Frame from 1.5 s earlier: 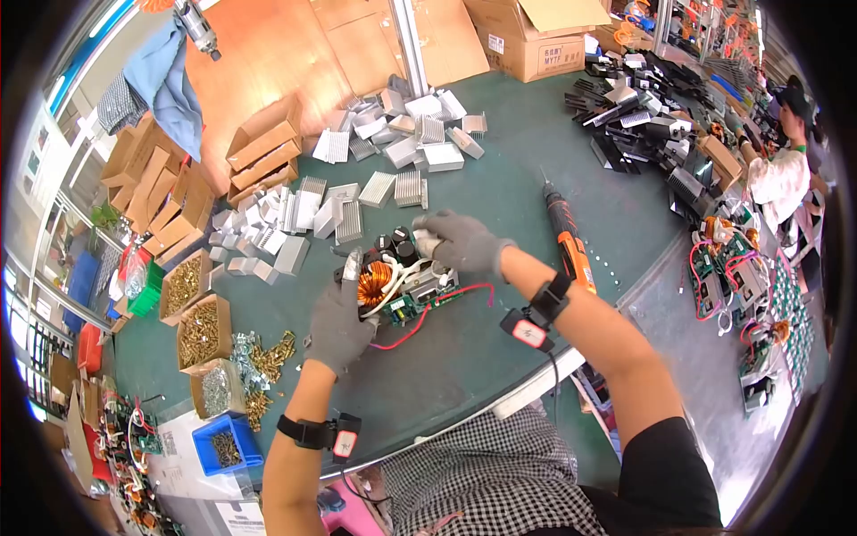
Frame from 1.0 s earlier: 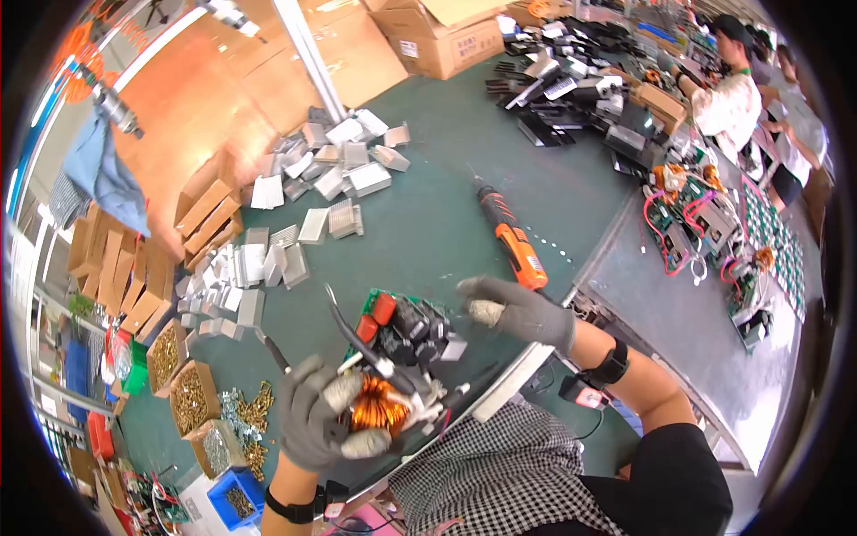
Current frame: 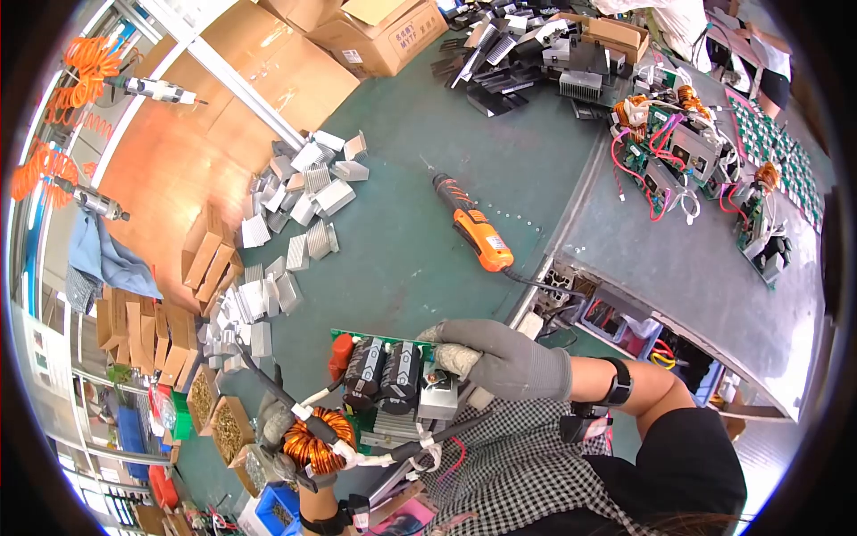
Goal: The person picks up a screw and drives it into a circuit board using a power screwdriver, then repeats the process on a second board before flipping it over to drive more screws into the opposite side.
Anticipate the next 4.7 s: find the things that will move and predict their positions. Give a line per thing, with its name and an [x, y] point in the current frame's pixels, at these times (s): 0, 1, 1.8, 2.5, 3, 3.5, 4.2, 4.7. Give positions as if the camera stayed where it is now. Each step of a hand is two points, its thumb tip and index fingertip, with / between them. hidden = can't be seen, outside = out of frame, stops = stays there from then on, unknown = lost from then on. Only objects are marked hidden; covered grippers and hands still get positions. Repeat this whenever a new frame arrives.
green circuit board with copper coil and wires: [375, 397] [614, 380] [778, 210] [787, 213] [441, 301] [336, 356] [342, 339] [345, 343]
left hand: [295, 468]/[298, 416] [303, 367]/[199, 330] [272, 380]/[227, 353] [260, 400]/[227, 368] [327, 420]/[295, 374] [357, 386]/[286, 370] [339, 379]/[321, 330] [336, 377]/[325, 332]
right hand: [439, 354]/[420, 342] [607, 403]/[607, 290] [787, 185]/[799, 183] [794, 195]/[807, 171] [418, 315]/[407, 218] [330, 371]/[302, 329] [365, 361]/[349, 323] [381, 372]/[348, 326]

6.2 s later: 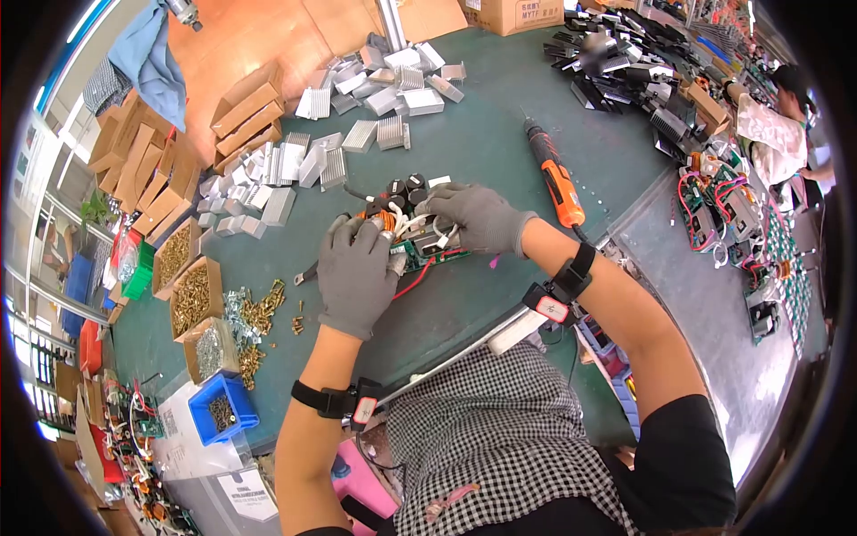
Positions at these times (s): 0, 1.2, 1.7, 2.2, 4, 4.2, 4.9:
green circuit board with copper coil and wires: [412, 225] [408, 236] [584, 272] [777, 282] [420, 186] [422, 188] [446, 189]
left hand: [397, 258]/[385, 236] [404, 257]/[398, 220] [387, 272]/[353, 224] [457, 269]/[426, 214] [364, 319]/[352, 287] [384, 316]/[373, 283] [430, 324]/[426, 267]
right hand: [448, 240]/[423, 213] [442, 247]/[428, 213] [628, 302]/[634, 262] [780, 312]/[795, 313] [466, 205]/[449, 175] [464, 206]/[447, 170] [600, 220]/[609, 162]

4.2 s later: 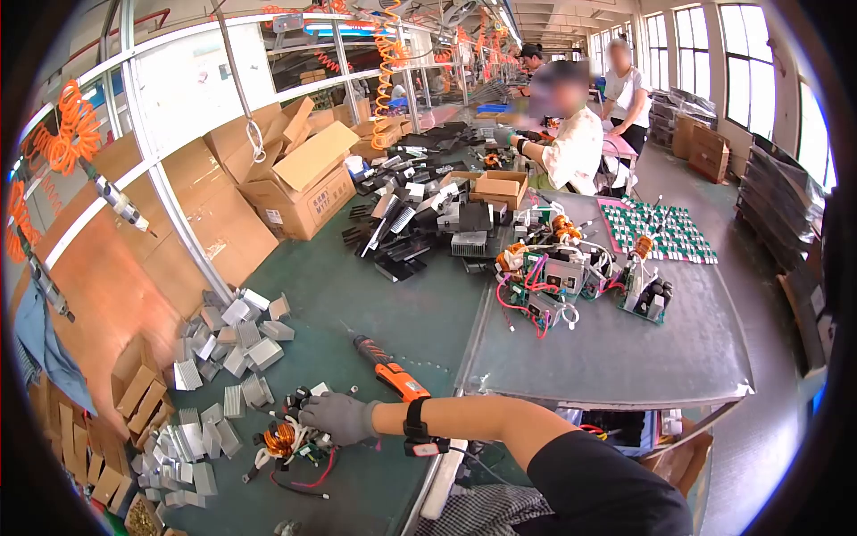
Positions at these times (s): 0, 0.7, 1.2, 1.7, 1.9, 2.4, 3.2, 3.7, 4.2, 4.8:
green circuit board with copper coil and wires: [297, 434] [313, 424] stops
left hand: outside/[297, 525] outside/[310, 517] [325, 389]/[322, 358] [351, 300]/[344, 291] [365, 281]/[353, 271] [366, 279]/[352, 268] [363, 275]/[351, 273] [289, 307]/[289, 305] [140, 534]/[138, 522] unknown
right hand: [332, 438]/[304, 418] [412, 422]/[392, 381] [412, 335]/[394, 295] [382, 215]/[381, 208] [401, 199]/[403, 196] [424, 165]/[422, 172] [414, 176]/[404, 184] [318, 253]/[292, 261] outside/[186, 529] [212, 521]/[215, 517]

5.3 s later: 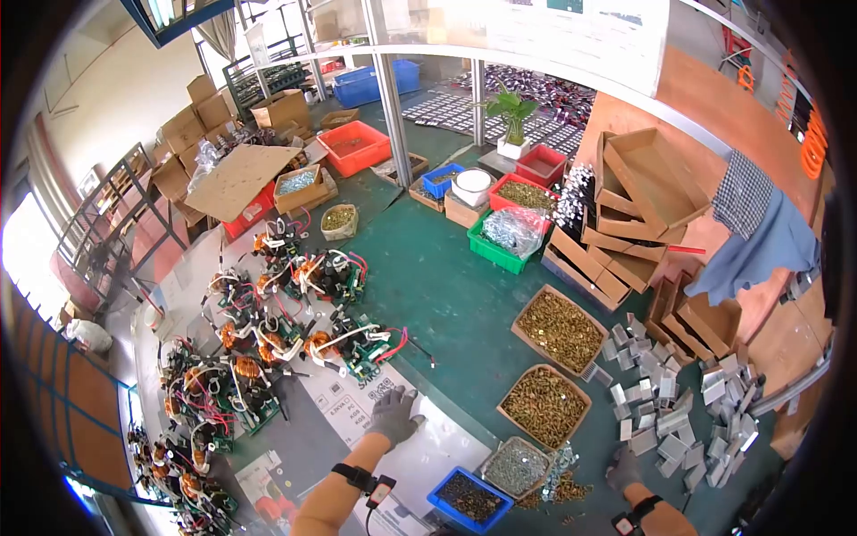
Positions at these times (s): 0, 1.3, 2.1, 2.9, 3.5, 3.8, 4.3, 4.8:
handful of small silver screws: hidden hidden hidden [465, 215] [589, 408] [594, 432] [592, 441] [592, 441]
left hand: [424, 417]/[415, 392] [467, 210]/[464, 207] [467, 204]/[464, 200] [467, 212]/[470, 213] [597, 404]/[596, 408] [601, 432]/[598, 430] [597, 435]/[593, 423] [582, 449]/[588, 443]
right hand: [610, 469]/[618, 458] [608, 471]/[619, 461] [608, 475]/[621, 465] [609, 470]/[620, 458] [613, 470]/[620, 459] [622, 499]/[632, 485] outside unknown

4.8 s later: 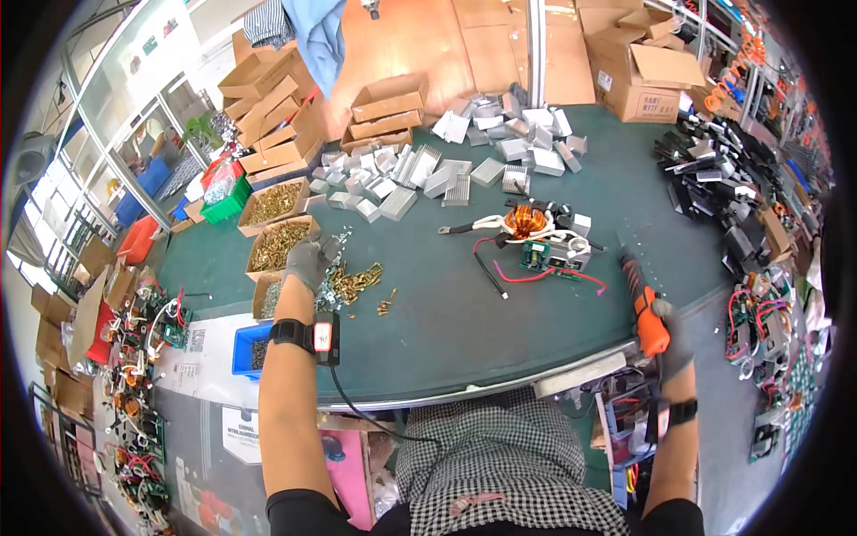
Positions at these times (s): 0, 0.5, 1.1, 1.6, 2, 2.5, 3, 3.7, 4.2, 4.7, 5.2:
green circuit board with copper coil and wires: [545, 239] [545, 239] [545, 239] [545, 239] [545, 239] [545, 239] [552, 239] [554, 241] [554, 241] [546, 237] [528, 235]
orange and black power screwdriver: [644, 306] [596, 401] [536, 395] [553, 385] [555, 384] [560, 381] [572, 360] [564, 346] [560, 342] [573, 371] [556, 384]
left hand: [321, 242]/[327, 236] [317, 238]/[311, 225] [329, 227]/[325, 217] [493, 268]/[501, 265] [505, 273]/[514, 270] [513, 267]/[520, 266] [528, 254]/[545, 222] [523, 240]/[540, 225] [521, 241]/[539, 223] [526, 256]/[536, 224] [517, 278]/[515, 279]
right hand: [660, 308]/[644, 304] [602, 433]/[586, 422] [538, 440]/[540, 421] [551, 438]/[553, 413] [555, 436]/[556, 412] [558, 427]/[555, 417] [567, 401]/[559, 395] [557, 380]/[550, 379] [555, 374]/[542, 374] [566, 414]/[564, 405] [556, 437]/[561, 407]

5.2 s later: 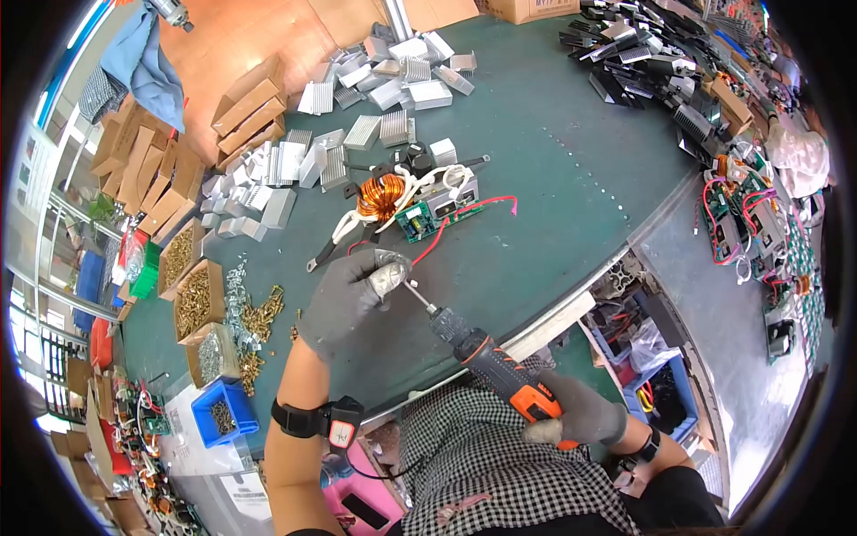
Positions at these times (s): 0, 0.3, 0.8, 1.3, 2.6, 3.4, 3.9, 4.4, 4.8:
orange and black power screwdriver: [502, 375] [506, 370] [510, 360] [516, 365] [524, 327] [507, 318] [504, 322] stops
left hand: [400, 269]/[406, 265] [394, 264]/[413, 265] [400, 255]/[417, 259] [403, 251]/[417, 259] [409, 214]/[399, 182] [410, 220]/[401, 185] [408, 220]/[400, 188] stops
right hand: [520, 440]/[522, 392] [525, 442]/[527, 392] [531, 435]/[537, 376] [542, 435]/[539, 397] [535, 388]/[532, 365] [515, 366]/[513, 352] [534, 341]/[504, 363] [520, 347]/[496, 357] [517, 355]/[496, 364]

